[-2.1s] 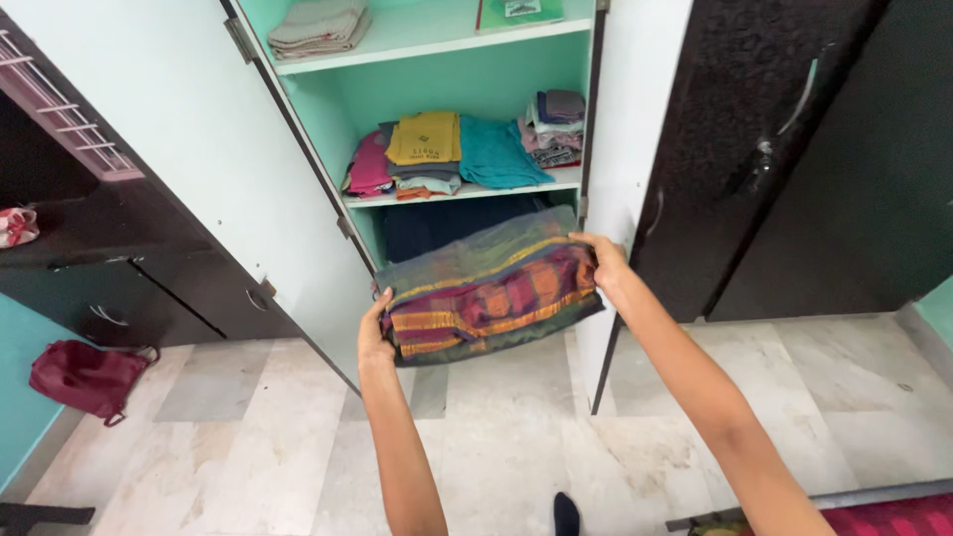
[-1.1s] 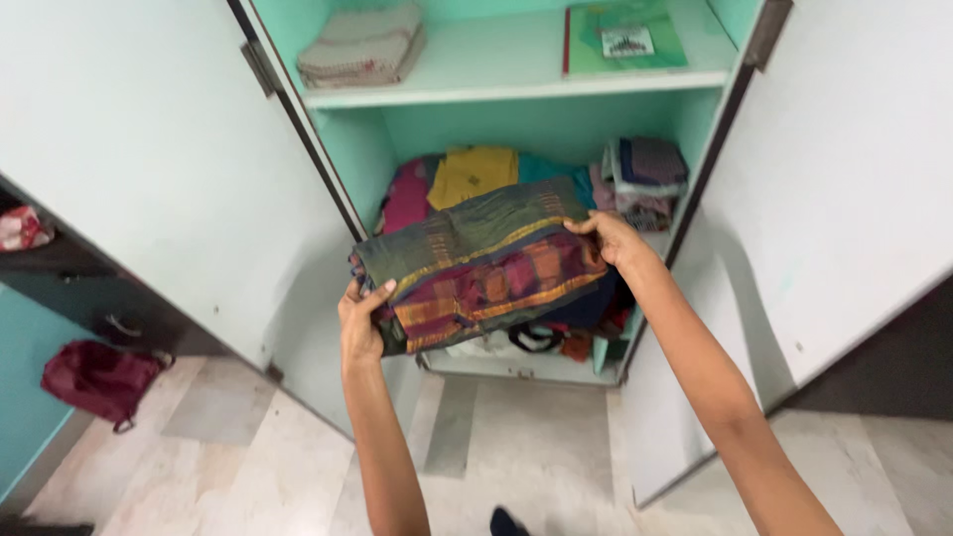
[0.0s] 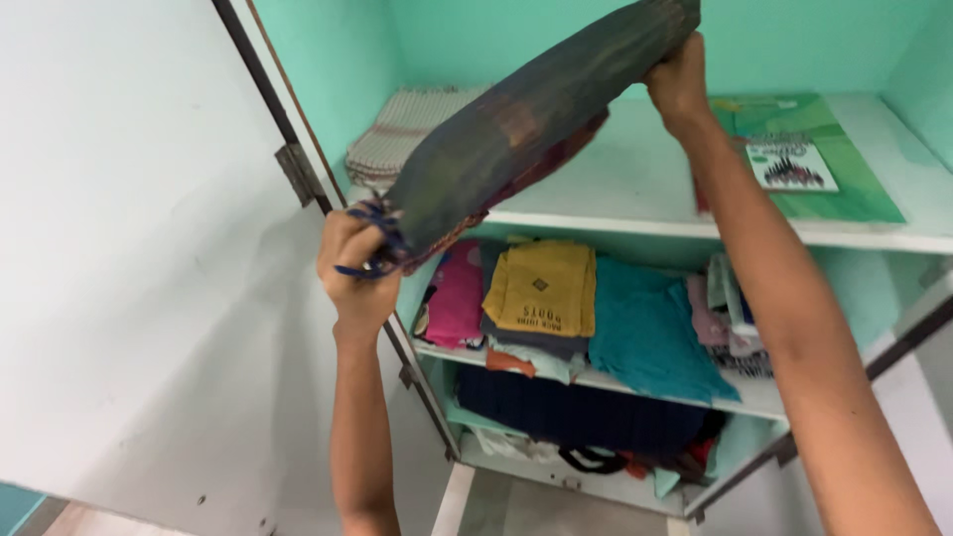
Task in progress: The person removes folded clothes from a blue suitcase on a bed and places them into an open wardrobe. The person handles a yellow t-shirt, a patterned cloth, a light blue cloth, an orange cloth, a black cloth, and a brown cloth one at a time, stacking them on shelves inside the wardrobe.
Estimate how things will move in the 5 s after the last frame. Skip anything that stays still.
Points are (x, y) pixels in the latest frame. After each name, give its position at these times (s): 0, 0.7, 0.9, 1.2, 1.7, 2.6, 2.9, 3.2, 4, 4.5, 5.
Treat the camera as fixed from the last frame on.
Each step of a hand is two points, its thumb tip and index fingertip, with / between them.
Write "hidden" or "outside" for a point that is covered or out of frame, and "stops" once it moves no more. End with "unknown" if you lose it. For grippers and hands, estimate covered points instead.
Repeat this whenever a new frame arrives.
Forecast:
dark green patterned folded cloth: (518, 131) (543, 181) (542, 166) (539, 157) (529, 147) (555, 139) (555, 139) (555, 139) (555, 139) hidden hidden
left hand: (401, 239)/(389, 224) (542, 236)/(559, 223) (557, 220)/(575, 207) (524, 208)/(546, 177) (469, 209)/(485, 171) (514, 329)/(493, 282) (563, 409)/(545, 353) (632, 475)/(623, 409) outside outside unknown
right hand: (637, 57)/(630, 40) (597, 75)/(622, 91) (583, 97)/(611, 85) (579, 93)/(618, 61) (500, 144)/(517, 109) (579, 320)/(585, 290) (595, 429)/(597, 395) outside/(654, 516) outside outside unknown

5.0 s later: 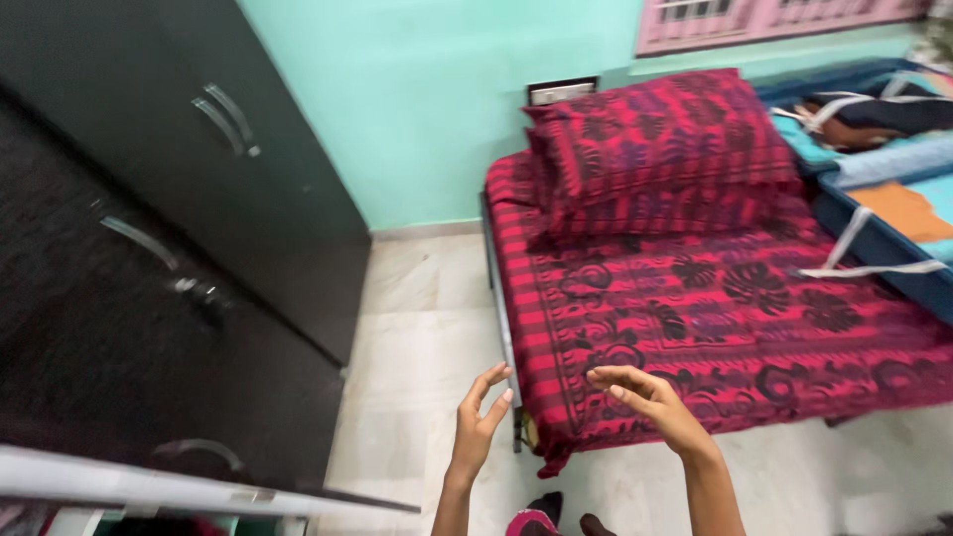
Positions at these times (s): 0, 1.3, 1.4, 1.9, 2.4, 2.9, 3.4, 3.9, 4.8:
left hand: (508, 393)/(505, 366) (674, 329)/(682, 306) (708, 334)/(714, 310) (933, 364)/(938, 339) outside outside outside outside (901, 214)/(899, 224)
right hand: (616, 390)/(597, 374) (804, 408)/(801, 389) (842, 412)/(837, 394) outside outside outside outside outside outside

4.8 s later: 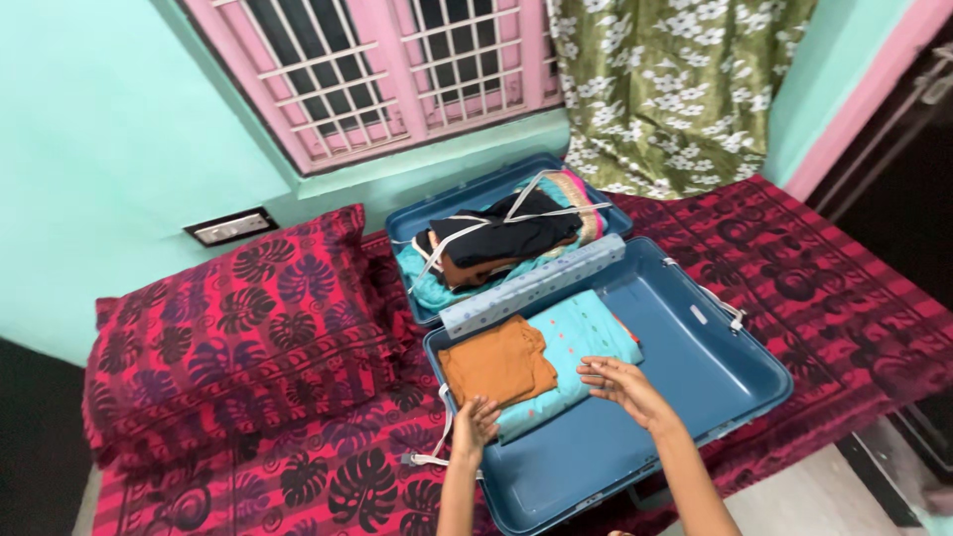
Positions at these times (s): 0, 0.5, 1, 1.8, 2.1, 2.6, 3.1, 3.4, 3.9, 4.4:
light blue folded cloth with orange border: (569, 350) (569, 350) (569, 350) (569, 350) (569, 350) (547, 357) (544, 360) (551, 356) (532, 341) (440, 378)
orange folded cloth: (496, 365) (496, 365) (493, 356) (584, 354) (650, 367) (685, 371) stops
left hand: (474, 392)/(489, 391) (478, 388)/(496, 390) (473, 380)/(490, 393) (581, 388)/(585, 394) (556, 406)/(562, 413) (524, 388)/(537, 397) (518, 380)/(525, 385) (515, 375)/(517, 375) (509, 385)/(490, 376) (398, 468)/(386, 439)
right hand: (598, 367)/(584, 363) (538, 352)/(536, 353) (528, 343)/(531, 345) (609, 354)/(611, 334) (671, 358)/(673, 341) (637, 356)/(632, 353) (595, 351)/(593, 364) (604, 344)/(597, 345) (600, 338)/(594, 327) (538, 370)/(521, 344)

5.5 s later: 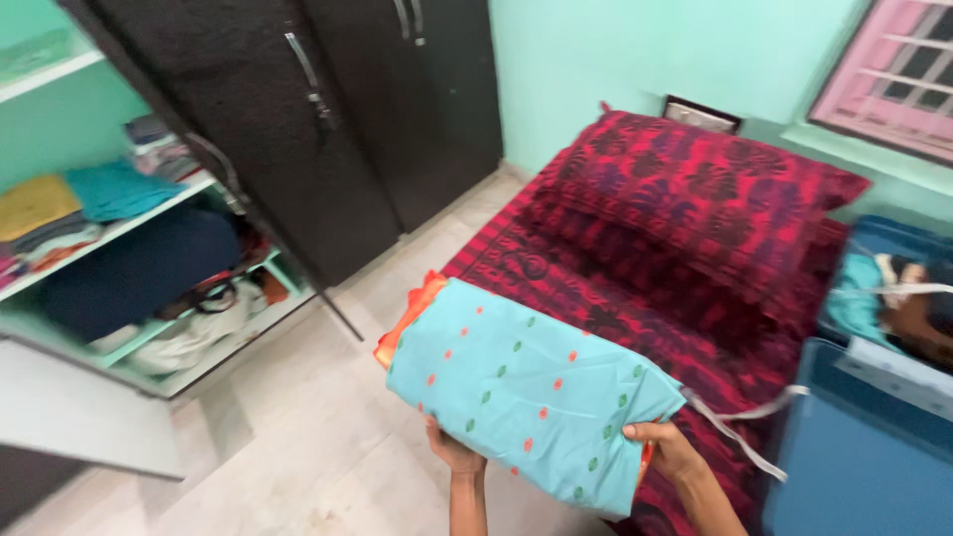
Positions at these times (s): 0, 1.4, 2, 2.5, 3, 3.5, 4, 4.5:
light blue folded cloth with orange border: (524, 390) (366, 302) (250, 303) (156, 284) (89, 253) (26, 209) outside outside
left hand: (426, 417)/(439, 383) (317, 350)/(329, 326) (204, 353)/(224, 332) (96, 314)/(125, 306) (34, 294)/(51, 284) outside outside outside
right hand: (630, 431)/(613, 404) (401, 266)/(397, 292) (288, 281)/(286, 272) (179, 243)/(186, 247) (106, 210)/(128, 218) (43, 164)/(64, 173) outside outside

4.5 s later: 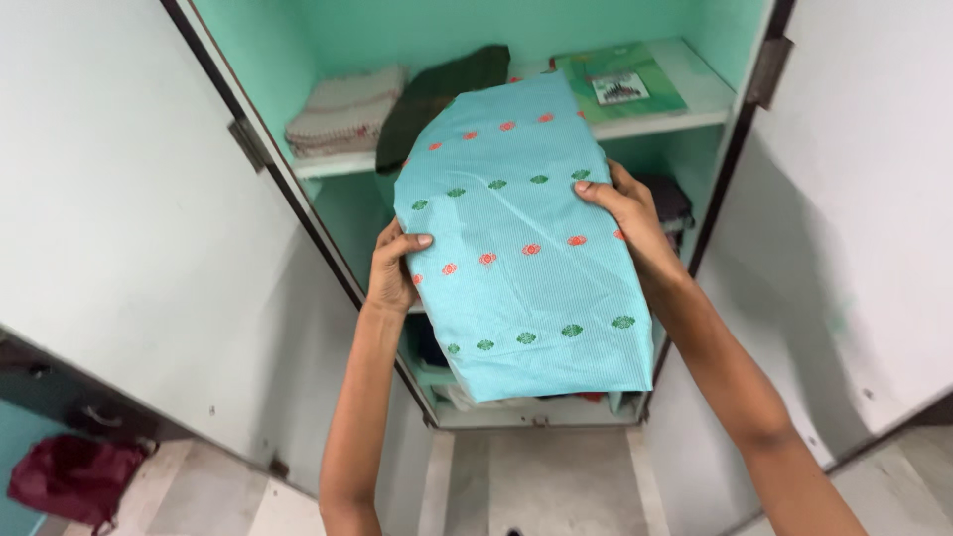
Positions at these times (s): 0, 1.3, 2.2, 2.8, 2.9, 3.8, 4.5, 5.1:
light blue folded cloth with orange border: (518, 238) (458, 71) (447, 58) (476, 51) (476, 51) hidden hidden hidden
left hand: (426, 242)/(429, 203) (412, 58)/(419, 31) (400, 46)/(409, 42) (400, 155)/(414, 167) (438, 172)/(448, 188) (729, 533)/outside outside outside
right hand: (577, 188)/(584, 162) (498, 41)/(528, 33) (498, 126)/(499, 87) (558, 254)/(568, 250) (580, 276)/(584, 275) outside outside unknown

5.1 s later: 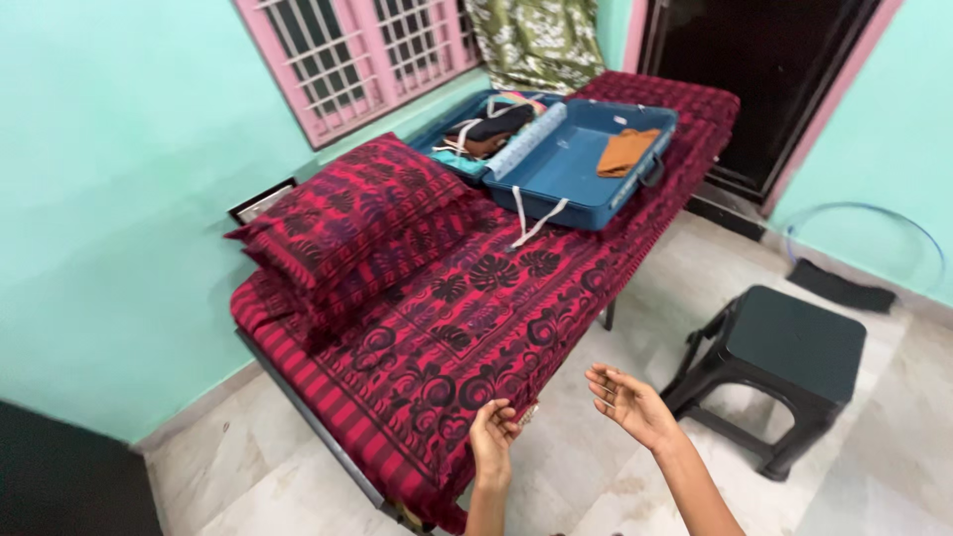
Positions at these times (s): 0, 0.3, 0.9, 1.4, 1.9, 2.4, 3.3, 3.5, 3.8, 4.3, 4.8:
orange folded cloth: (627, 150) (627, 150) (627, 150) (627, 150) (627, 150) (627, 150) (627, 150) (627, 150) (606, 143) (606, 150) (587, 141)
left hand: (488, 405)/(503, 404) (504, 373)/(517, 371) (552, 273)/(561, 270) (584, 194)/(595, 196) (588, 144)/(597, 146) (570, 121)/(578, 122) (581, 121)/(585, 123) (582, 121)/(586, 125) (588, 138)/(589, 147) (606, 130)/(608, 148) (595, 107)/(587, 111)
right hand: (614, 376)/(597, 371) (639, 363)/(623, 356) (673, 269)/(660, 264) (699, 189)/(686, 188) (690, 133)/(677, 134) (672, 91)/(660, 92) (634, 75)/(623, 80) (624, 80)/(615, 87) (607, 102)/(605, 104) (608, 118)/(606, 104) (594, 111)/(589, 124)

